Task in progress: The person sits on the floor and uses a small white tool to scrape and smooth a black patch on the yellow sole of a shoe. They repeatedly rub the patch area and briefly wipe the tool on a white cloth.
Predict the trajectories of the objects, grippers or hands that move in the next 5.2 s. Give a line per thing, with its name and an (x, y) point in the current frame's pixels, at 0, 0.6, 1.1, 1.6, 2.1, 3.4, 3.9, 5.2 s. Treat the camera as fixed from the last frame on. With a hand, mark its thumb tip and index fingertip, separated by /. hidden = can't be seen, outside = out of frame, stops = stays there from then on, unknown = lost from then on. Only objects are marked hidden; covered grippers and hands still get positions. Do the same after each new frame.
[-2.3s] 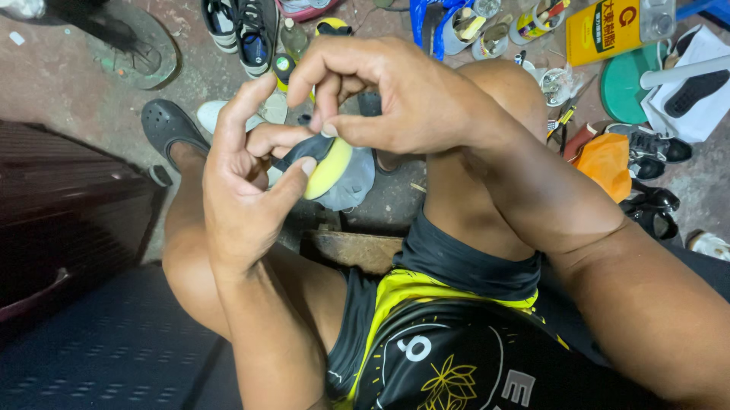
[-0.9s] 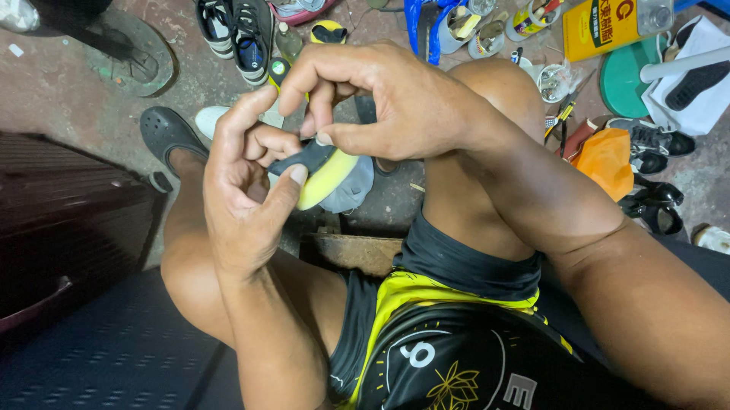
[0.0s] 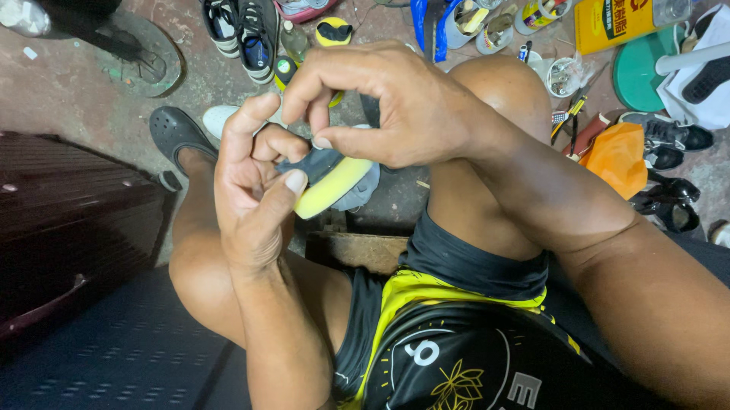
small white cloth wad: hidden hidden hidden (345, 144) (344, 137) (347, 141) hidden (355, 127)
left hand: (303, 177)/(274, 107) (298, 175)/(275, 114) (326, 170)/(287, 103) (329, 160)/(275, 90) (327, 164)/(266, 86) (323, 157)/(270, 86) (305, 163)/(259, 87) (321, 163)/(261, 90)
right hand: (327, 137)/(304, 119) (330, 147)/(303, 122) (340, 142)/(313, 124) (317, 154)/(293, 140) (320, 146)/(299, 131) (312, 152)/(297, 138) (327, 139)/(302, 123) (331, 129)/(307, 113)

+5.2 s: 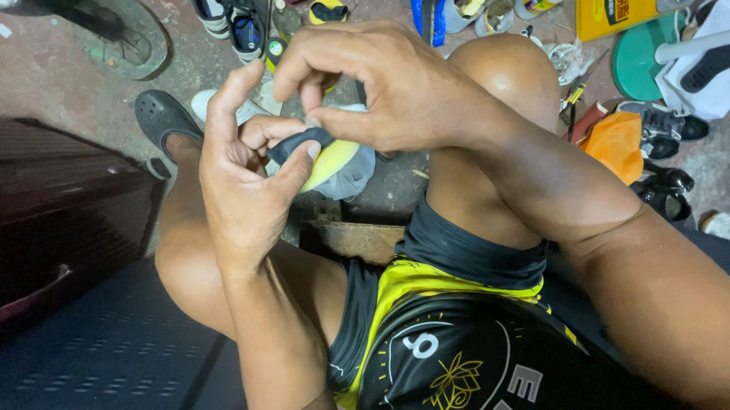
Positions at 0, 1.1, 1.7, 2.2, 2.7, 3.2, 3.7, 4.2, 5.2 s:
round yellow sponge with black grip: (321, 155) (329, 158) (327, 159) (332, 170) (329, 168) (328, 164) (324, 169) (324, 164) (327, 163)
left hand: (316, 150)/(253, 73) (304, 159)/(276, 82) (306, 156)/(277, 81) (321, 154)/(284, 75) (313, 144)/(275, 76) (319, 156)/(280, 83) (326, 154)/(282, 86) (323, 150)/(273, 76) (321, 153)/(278, 84)
right hand: (326, 113)/(300, 96) (313, 99)/(299, 77) (328, 108)/(319, 92) (302, 122)/(296, 110) (321, 130)/(305, 114) (332, 131)/(321, 121) (318, 148)/(316, 133) (321, 138)/(320, 123) (328, 138)/(324, 120)

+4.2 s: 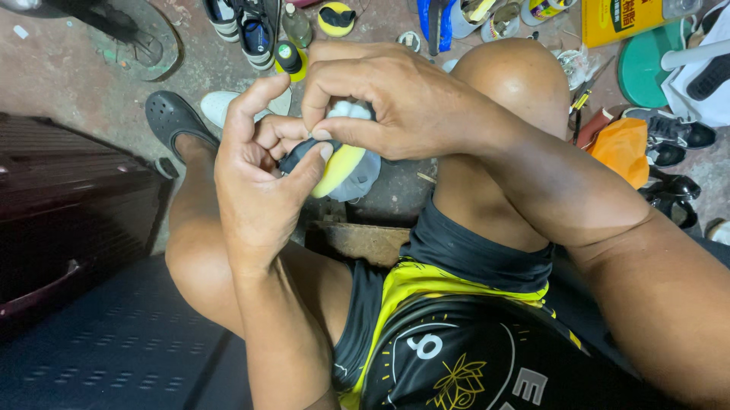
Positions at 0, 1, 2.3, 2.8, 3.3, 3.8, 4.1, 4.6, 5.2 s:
round yellow sponge with black grip: (331, 163) (333, 162) (328, 134) (320, 128) (325, 143) (337, 94) (367, 59) (318, 161) (289, 221)
small white cloth wad: (349, 112) (359, 111) hidden outside outside outside (410, 36) (399, 132) (345, 189)
left hand: (329, 149)/(281, 76) (328, 152)/(286, 83) (215, 105)/(255, 129) (332, 142)/(321, 138) (326, 148)/(327, 152) (334, 109)/(328, 103) (334, 86)/(329, 75) (314, 178)/(290, 175) (282, 227)/(263, 190)
right hand: (328, 136)/(327, 122) (335, 137)/(331, 119) (363, 36)/(363, 27) outside (372, 9)/(382, 10) outside (402, 15)/(401, 22) (382, 150)/(372, 146) (331, 209)/(319, 206)

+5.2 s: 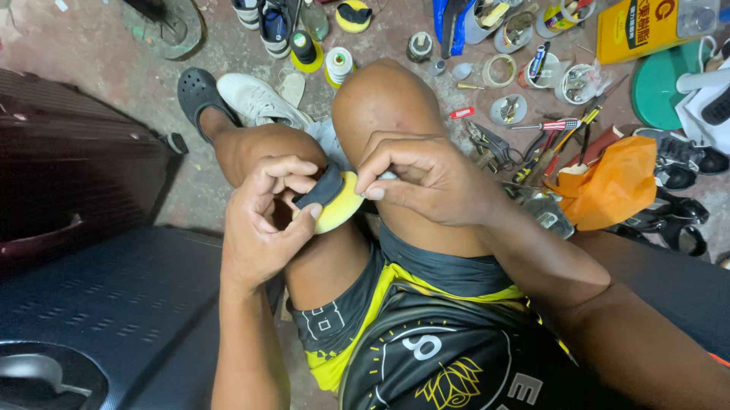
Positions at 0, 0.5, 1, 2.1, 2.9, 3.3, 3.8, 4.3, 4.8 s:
round yellow sponge with black grip: (332, 199) (312, 225) (313, 231) (326, 238) (315, 248) (314, 247) (328, 241) (355, 236) (354, 235)
small white cloth wad: (388, 177) (362, 214) (348, 199) (366, 203) (332, 211) (341, 203) (363, 203) (378, 199) (365, 205)
left hand: (317, 207)/(306, 169) (307, 229)/(289, 195) (313, 234)/(281, 166) (330, 237)/(309, 163) (300, 247)/(279, 189) (302, 248)/(286, 201) (323, 245)/(309, 192) (349, 235)/(342, 217) (348, 228)/(349, 212)
right hand: (372, 193)/(361, 190) (354, 232)/(343, 230) (332, 213)/(319, 204) (339, 213)/(326, 199) (312, 227)/(302, 211) (318, 224)/(303, 207) (344, 228)/(333, 214) (355, 220)/(346, 209) (348, 220)/(337, 208)

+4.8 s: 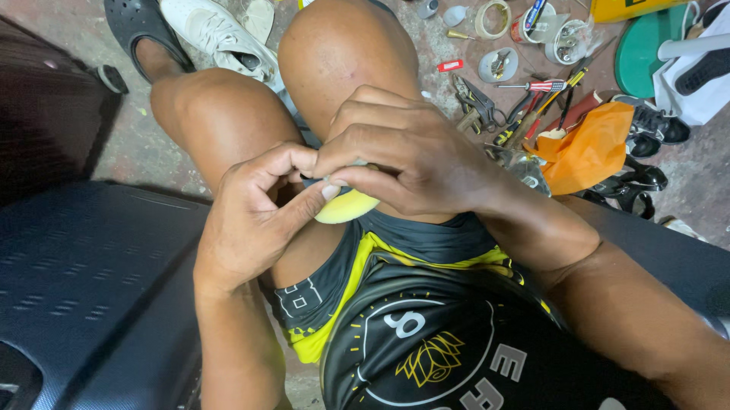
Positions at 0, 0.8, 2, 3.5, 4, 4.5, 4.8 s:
round yellow sponge with black grip: (343, 198) (323, 203) (375, 187) (384, 173) (377, 191) (382, 193) (385, 193)
small white cloth wad: (359, 163) (352, 156) (439, 154) (446, 130) hidden hidden hidden
left hand: (335, 190)/(335, 172) (300, 212)/(296, 196) (344, 187)/(347, 174) (368, 189)/(354, 128) (383, 186)/(369, 117) (388, 178)/(379, 94) (399, 177)/(388, 90)
right hand: (338, 181)/(327, 166) (323, 177)/(301, 160) (408, 175)/(409, 162) (411, 144)/(425, 125) (397, 176)/(381, 161) (386, 181)/(362, 161) (401, 180)/(381, 155)

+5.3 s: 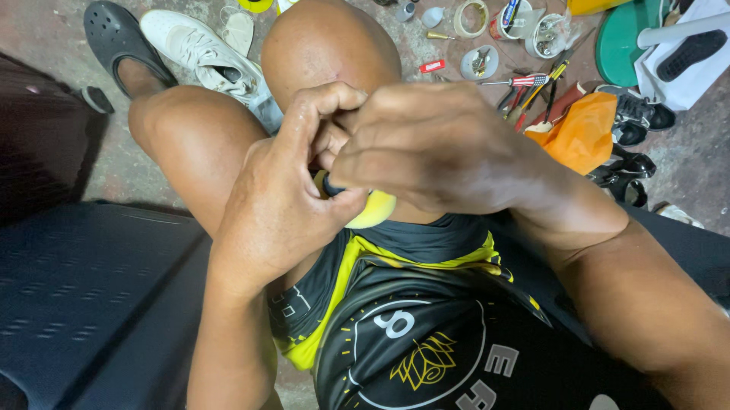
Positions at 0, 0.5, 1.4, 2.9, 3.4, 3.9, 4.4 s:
round yellow sponge with black grip: (357, 198) (351, 198) (390, 162) (353, 180) (356, 200) (341, 231) (330, 237)
left hand: (365, 184)/(350, 94) (357, 186)/(341, 91) (390, 150)/(395, 68) (355, 209)/(305, 151) (347, 227)/(314, 161) (332, 241)/(303, 161) (340, 233)/(307, 149)
right hand: (367, 191)/(333, 167) (367, 192)/(339, 170) (405, 148)/(404, 130) (366, 189)/(361, 182) (372, 177)/(367, 178) (347, 212)/(338, 212) (348, 241)/(323, 234)

